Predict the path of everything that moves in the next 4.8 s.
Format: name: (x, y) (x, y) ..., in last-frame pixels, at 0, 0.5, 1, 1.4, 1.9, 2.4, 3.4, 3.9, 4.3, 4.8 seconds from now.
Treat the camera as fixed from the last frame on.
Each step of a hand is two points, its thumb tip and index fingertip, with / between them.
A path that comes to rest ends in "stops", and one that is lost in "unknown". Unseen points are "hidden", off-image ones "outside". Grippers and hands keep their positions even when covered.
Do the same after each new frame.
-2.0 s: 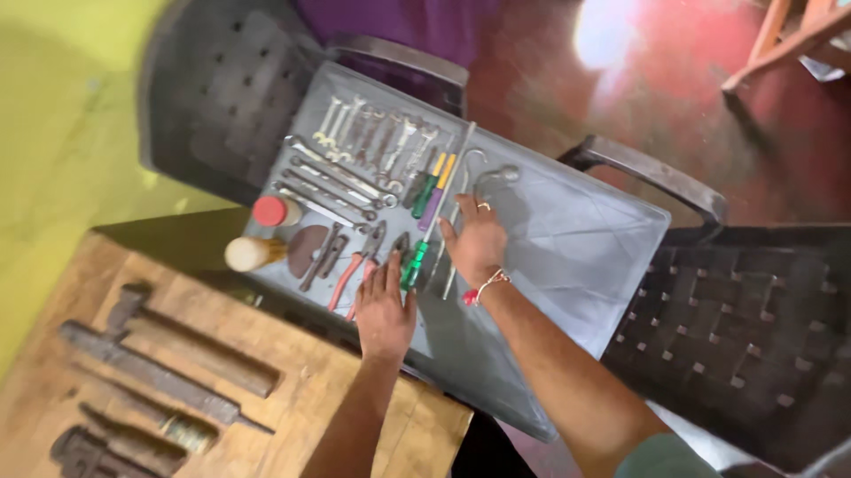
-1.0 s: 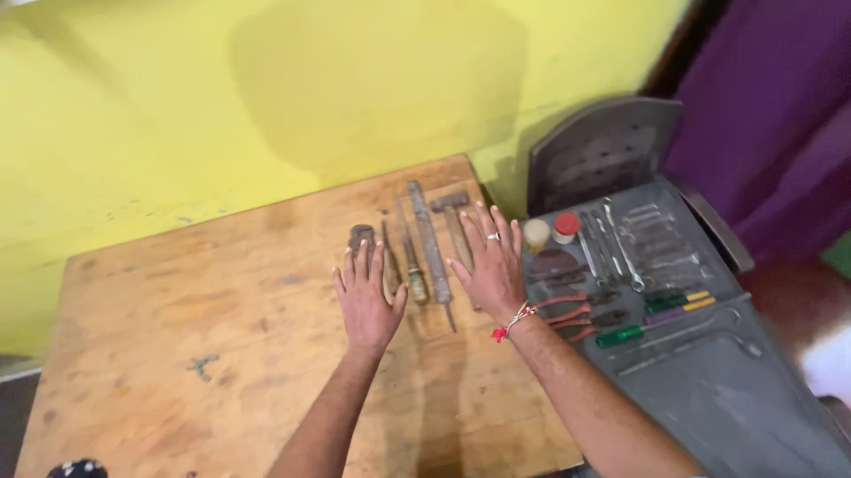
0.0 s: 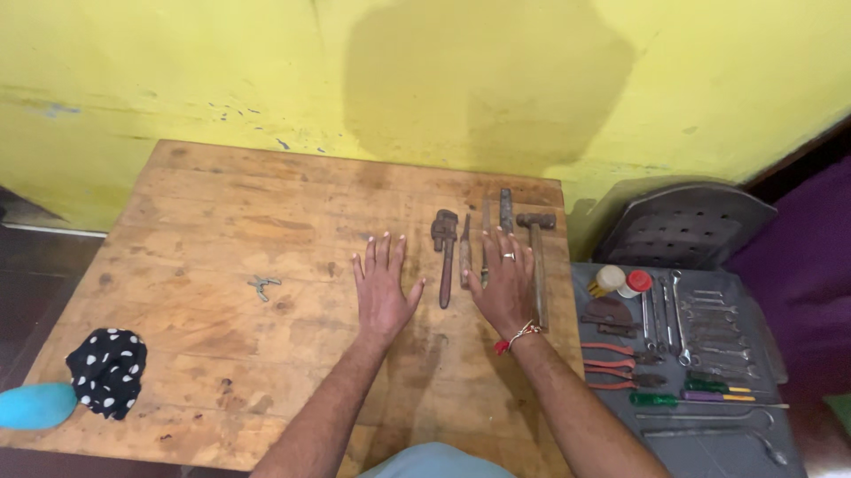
rusty pipe wrench: (448, 256) (448, 256) (448, 256) (443, 246) (437, 249) (452, 251) (636, 308) (727, 391) (731, 443) (713, 453)
left hand: (423, 281)/(400, 237) (437, 289)/(423, 244) (445, 276)/(426, 242) (448, 287)/(433, 280) (440, 288)/(430, 288) (441, 290)/(433, 285) (592, 326)/(592, 311) (673, 396)/(684, 389) (688, 440)/(695, 434) (681, 453)/(685, 448)
right hand: (467, 272)/(486, 234) (469, 260)/(486, 223) (456, 237)/(469, 204) (440, 229)/(454, 203) (436, 224)/(443, 210) (468, 226)/(475, 213) (686, 298)/(699, 290) (785, 400)/(798, 394) (784, 455)/(805, 453) (752, 454)/(769, 454)

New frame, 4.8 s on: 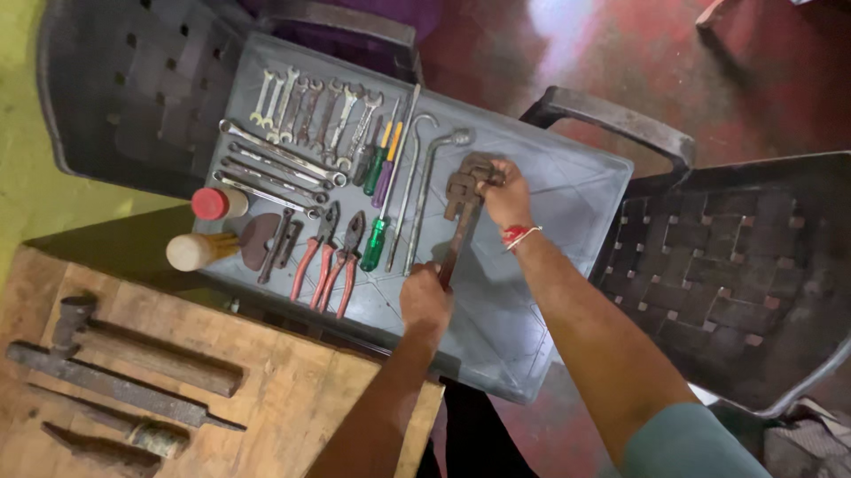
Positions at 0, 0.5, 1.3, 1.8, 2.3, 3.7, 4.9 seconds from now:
rusty pipe wrench: (464, 226) (459, 210) (448, 236) stops
short tool with brown wooden handle: (101, 449) (101, 449) (101, 449) (101, 449) (101, 449) (101, 449) (64, 466)
left hand: (443, 284)/(441, 274) (448, 271)/(437, 259) (427, 274)/(417, 257) (317, 322)/(278, 297) outside outside outside
right hand: (479, 184)/(486, 164) (475, 172)/(485, 148) (479, 178)/(492, 161) (377, 222)/(385, 190) (160, 361)/(119, 327) outside outside

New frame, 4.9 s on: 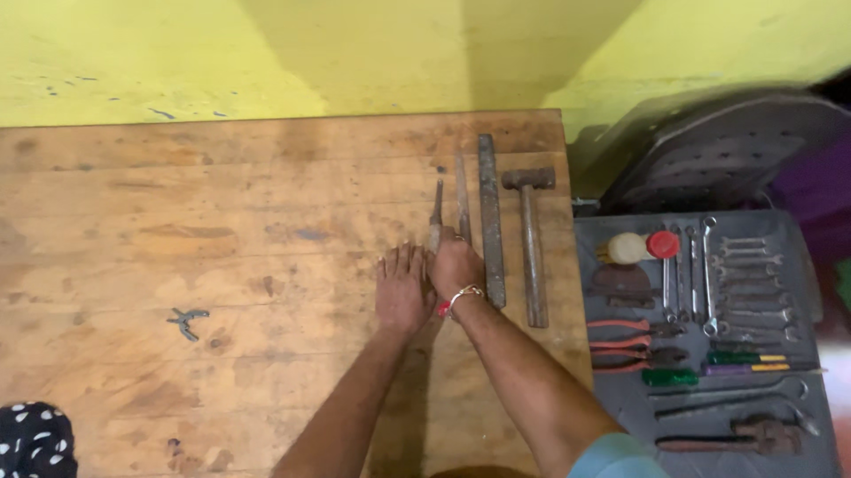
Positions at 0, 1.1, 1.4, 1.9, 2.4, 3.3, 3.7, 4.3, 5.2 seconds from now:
short tool with brown wooden handle: (436, 232) (556, 258) (630, 303) (706, 386) (680, 407) (597, 392) (606, 397) (600, 388) (600, 388)
left hand: (429, 290)/(418, 247) (546, 322)/(537, 283) (622, 376)/(621, 332) (708, 449)/(724, 411) (685, 431)/(675, 414) (626, 418)/(622, 409) (638, 414)/(646, 396) (660, 427)/(698, 388) (509, 341)/(508, 283)
right hand: (426, 249)/(442, 236) (559, 277)/(571, 285) (645, 324)/(660, 329) (749, 415)/(750, 422) (725, 438)/(745, 440) (647, 429)/(648, 420) (661, 430)/(683, 414) (674, 437)/(724, 414) (573, 333)/(614, 290)

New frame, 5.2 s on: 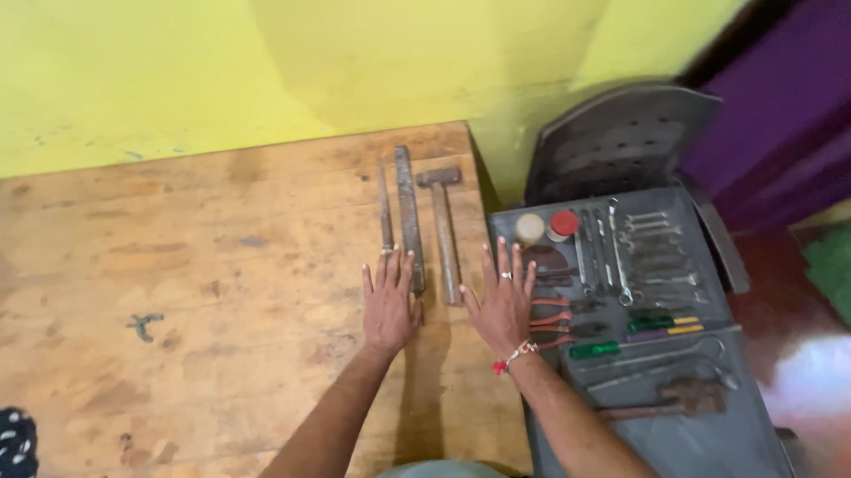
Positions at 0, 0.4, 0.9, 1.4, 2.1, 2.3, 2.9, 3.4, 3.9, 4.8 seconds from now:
slim file with pale handle: (386, 226) (386, 226) (379, 225) (400, 233) (544, 269) (602, 306) (695, 402) (714, 416) (702, 406) (698, 438)
left hand: (418, 304)/(407, 252) (384, 282)/(352, 242) (387, 264)/(373, 265) (386, 285)/(376, 283) (503, 327)/(490, 304) (556, 356)/(545, 327) (641, 427)/(643, 403) (657, 435)/(656, 412) (635, 420)/(634, 405) (591, 311)/(601, 252)
right hand: (463, 287)/(486, 245) (396, 252)/(407, 206) (388, 246)/(399, 208) (399, 231)/(412, 227) (533, 280)/(537, 270) (595, 308)/(597, 302) (679, 400)/(693, 398) (700, 415)/(713, 414) (697, 406)/(713, 416) (660, 317)/(725, 298)

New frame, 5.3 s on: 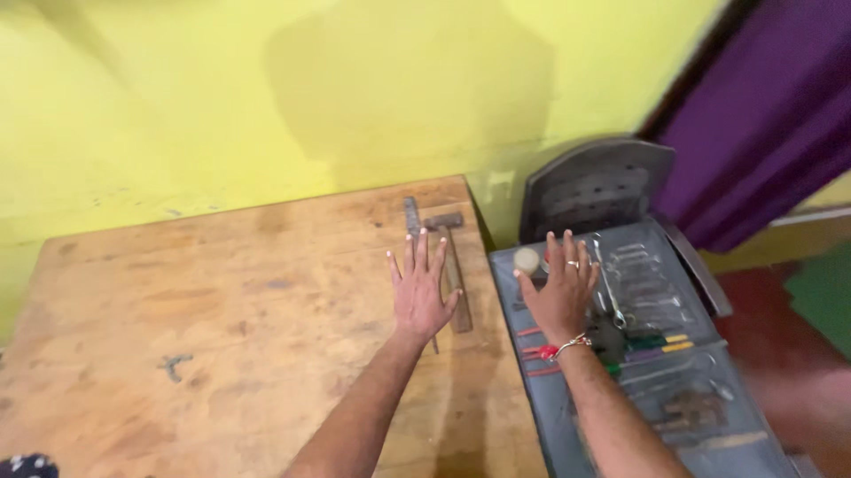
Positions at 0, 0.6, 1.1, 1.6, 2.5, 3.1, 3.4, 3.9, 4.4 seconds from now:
large flat metal file: (414, 228) (414, 228) (414, 228) (414, 228) (408, 259) (394, 271) (401, 269) (487, 283) (599, 346)
left hand: (460, 293)/(442, 238) (394, 290)/(364, 236) (365, 299)/(333, 244) (366, 306)/(342, 253) (387, 293)/(374, 254) (380, 301)/(381, 293) (382, 298)/(381, 286) (446, 332)/(449, 325) (536, 382)/(535, 372)
right hand: (517, 274)/(551, 234) (437, 279)/(456, 233) (408, 285)/(426, 238) (402, 280)/(415, 239) (400, 257)/(406, 248) (381, 269)/(392, 274) (387, 265)/(397, 263) (475, 275)/(492, 276) (587, 336)/(606, 346)

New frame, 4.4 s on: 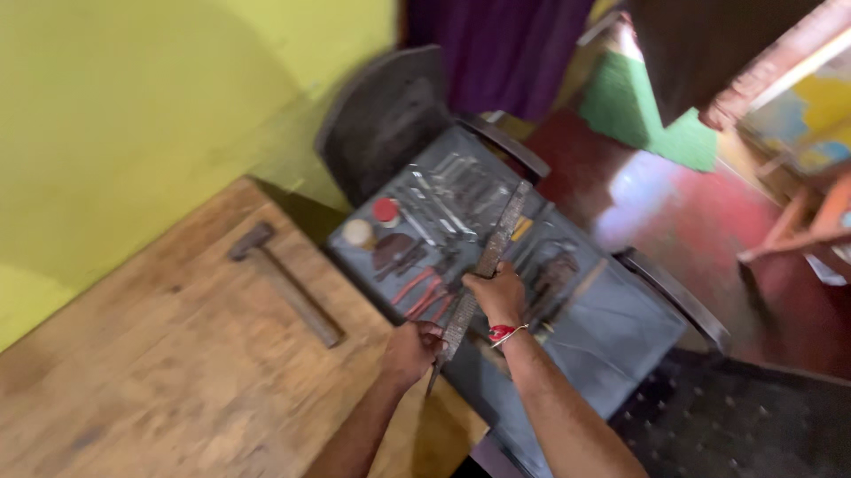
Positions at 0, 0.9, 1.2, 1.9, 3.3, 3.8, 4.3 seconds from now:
large flat metal file: (483, 275) (597, 307) (597, 304) (595, 296) (579, 313) stops
left hand: (444, 346)/(440, 335) (559, 362)/(554, 337) (567, 368)/(561, 339) (578, 376)/(573, 338) (368, 314)/(328, 254) (244, 361)/(148, 315) (146, 396)/(8, 371)
right hand: (467, 276)/(488, 272) (585, 304)/(601, 305) (587, 302)/(619, 298) (588, 297)/(617, 291) (421, 256)/(465, 204) (281, 304)/(297, 227) (210, 336)/(204, 259)

